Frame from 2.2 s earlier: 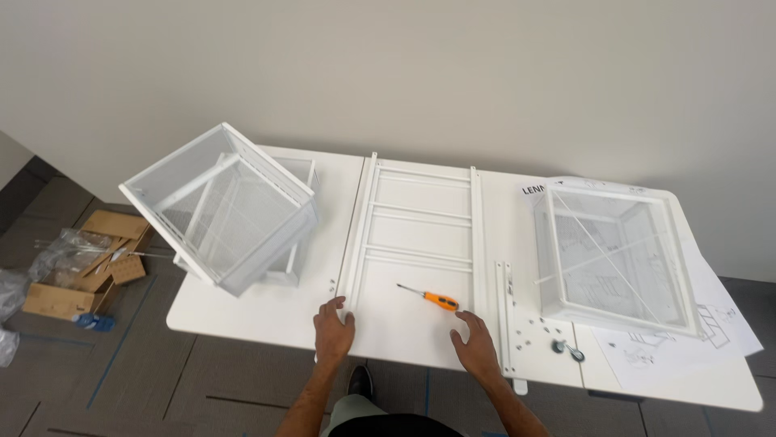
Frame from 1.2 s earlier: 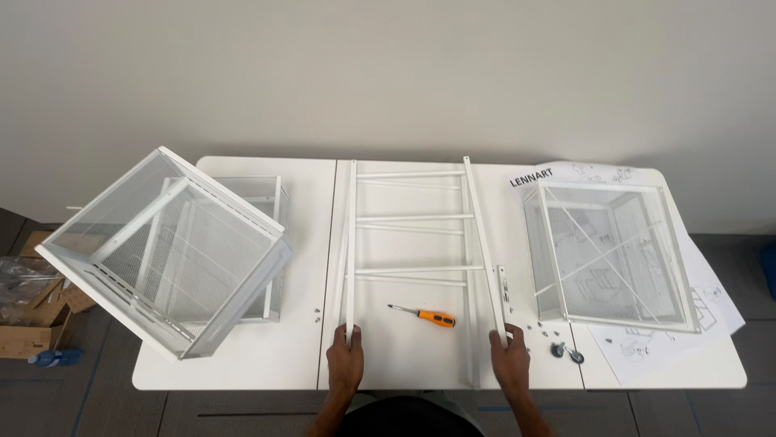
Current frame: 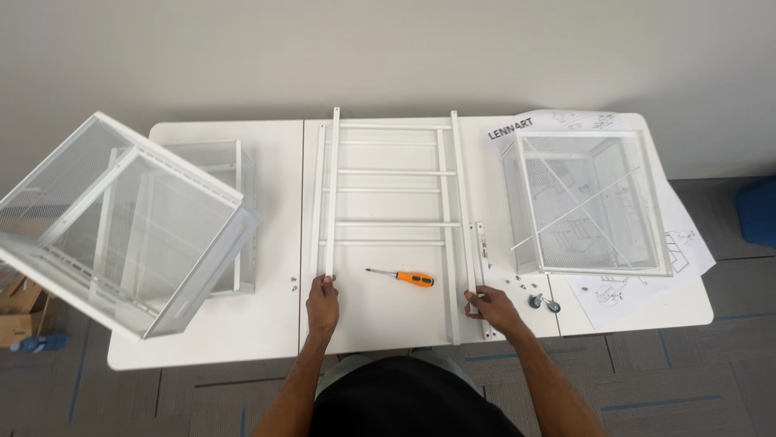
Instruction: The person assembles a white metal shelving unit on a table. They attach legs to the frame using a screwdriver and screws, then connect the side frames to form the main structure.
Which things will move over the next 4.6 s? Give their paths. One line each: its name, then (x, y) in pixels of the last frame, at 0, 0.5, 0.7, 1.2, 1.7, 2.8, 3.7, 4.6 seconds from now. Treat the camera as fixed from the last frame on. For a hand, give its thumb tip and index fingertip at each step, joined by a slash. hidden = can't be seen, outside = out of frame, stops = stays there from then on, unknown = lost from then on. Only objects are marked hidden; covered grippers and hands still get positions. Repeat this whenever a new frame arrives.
white ladder-like side frame: (396, 199) (402, 198) (405, 197) (404, 197) (389, 194) (422, 191) (444, 192) (434, 156)
left hand: (326, 277)/(333, 279) (333, 268)/(345, 275) (345, 274)/(339, 270) (332, 273)/(348, 283) (316, 282)/(330, 292) (380, 269)/(395, 285) (415, 273)/(427, 290) (352, 264)/(362, 259)
right hand: (463, 292)/(466, 294) (467, 296)/(479, 290) (476, 293)/(487, 289) (478, 295)/(481, 296) (462, 299)/(471, 294) (468, 305)/(475, 295) (464, 262)/(450, 255) (546, 229)/(512, 203)

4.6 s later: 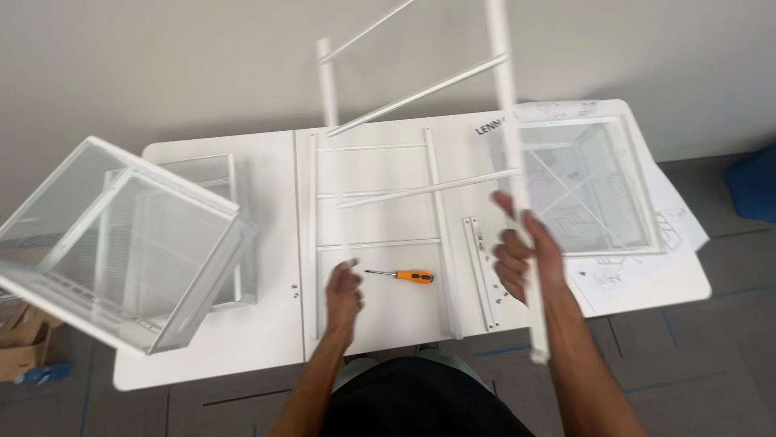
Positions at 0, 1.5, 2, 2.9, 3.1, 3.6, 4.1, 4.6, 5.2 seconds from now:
white ladder-like side frame: (420, 152) (382, 212) stops
short white metal bar with label: (487, 272) (487, 272) (487, 272) (472, 265) (473, 269) (491, 291) (507, 296) (513, 330) (519, 329)
left hand: (348, 265)/(358, 259) (330, 294)/(320, 288) (332, 327)/(320, 312) (323, 339)/(316, 316) (320, 342)/(313, 320) (472, 299)/(450, 275) (474, 296)/(474, 287) (483, 322)/(486, 312) (485, 327)/(487, 312)
right hand: (533, 212)/(498, 191) (502, 307)/(501, 299) (481, 316)/(492, 304) (485, 303)/(495, 292) (489, 305)/(498, 296) (481, 317)/(483, 303) (490, 329)/(479, 313) (480, 336)/(467, 319) (492, 322)/(488, 314)

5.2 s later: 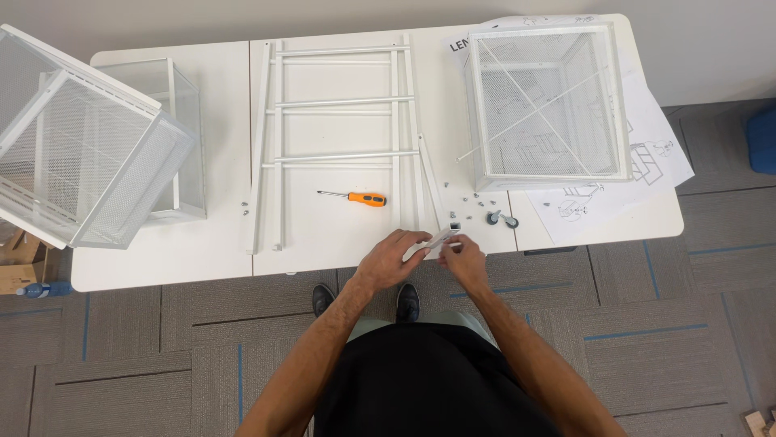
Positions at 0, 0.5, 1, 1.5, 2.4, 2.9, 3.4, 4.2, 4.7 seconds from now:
orange-handled screwdriver: (356, 197) (356, 197) (356, 197) (358, 234) (449, 375) (531, 335) (540, 331) outside outside
small silver screw: hidden hidden hidden hidden hidden hidden hidden (401, 374) (364, 430)
left hand: (427, 251)/(430, 236) (398, 258)/(405, 248) (355, 216)/(356, 195) (346, 242)/(360, 229) (439, 375)/(446, 363) (468, 233)/(465, 215) (475, 243)/(468, 226) (397, 374)/(397, 364) (360, 432)/(363, 417)
right hand: (444, 251)/(442, 244) (458, 220)/(458, 214) (460, 231)/(459, 227) (447, 306)/(443, 301) (450, 385)/(444, 376) (539, 347)/(524, 337) (547, 344)/(533, 332) outside/(435, 426) outside

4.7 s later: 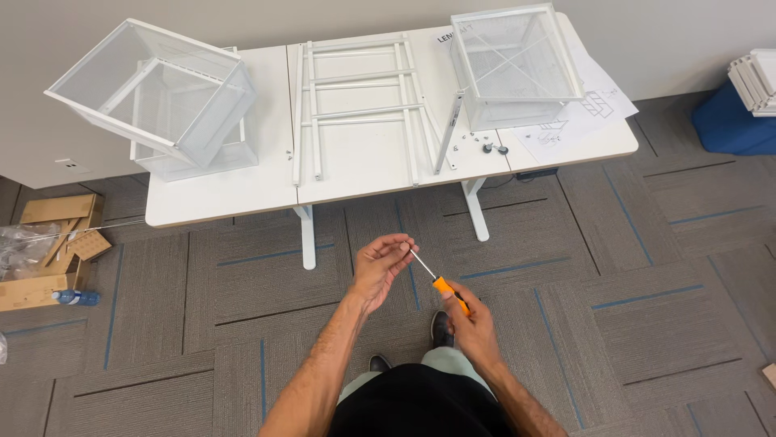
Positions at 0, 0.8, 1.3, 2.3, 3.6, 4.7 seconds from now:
orange-handled screwdriver: (441, 285) (456, 272) (445, 275) (447, 260) (463, 218) (449, 202)
small silver screw: (410, 249) (427, 230) (415, 238) (426, 219) (449, 182) (440, 174)
left hand: (407, 250)/(408, 239) (418, 223)/(425, 218) (405, 235)/(408, 223) (425, 216)/(436, 218) (448, 128)/(445, 122) (446, 129)/(445, 122)
right hand: (446, 294)/(439, 283) (458, 284)/(454, 275) (447, 289)/(443, 280) (454, 267)/(441, 262) (466, 219)/(460, 226) (451, 203)/(446, 211)

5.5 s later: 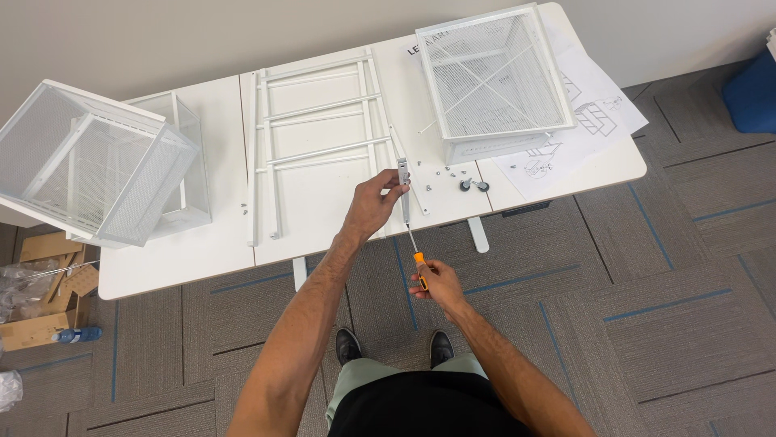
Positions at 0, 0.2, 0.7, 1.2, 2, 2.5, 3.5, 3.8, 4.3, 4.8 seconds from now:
right hand: (420, 262)/(417, 267) (419, 262)/(418, 267) (423, 259)/(417, 263) (420, 259)/(411, 263) (435, 257)/(422, 269) (419, 270)/(425, 269) (414, 266)/(411, 271) (412, 259)/(404, 264) (417, 256)/(400, 266) (413, 261)/(411, 264)

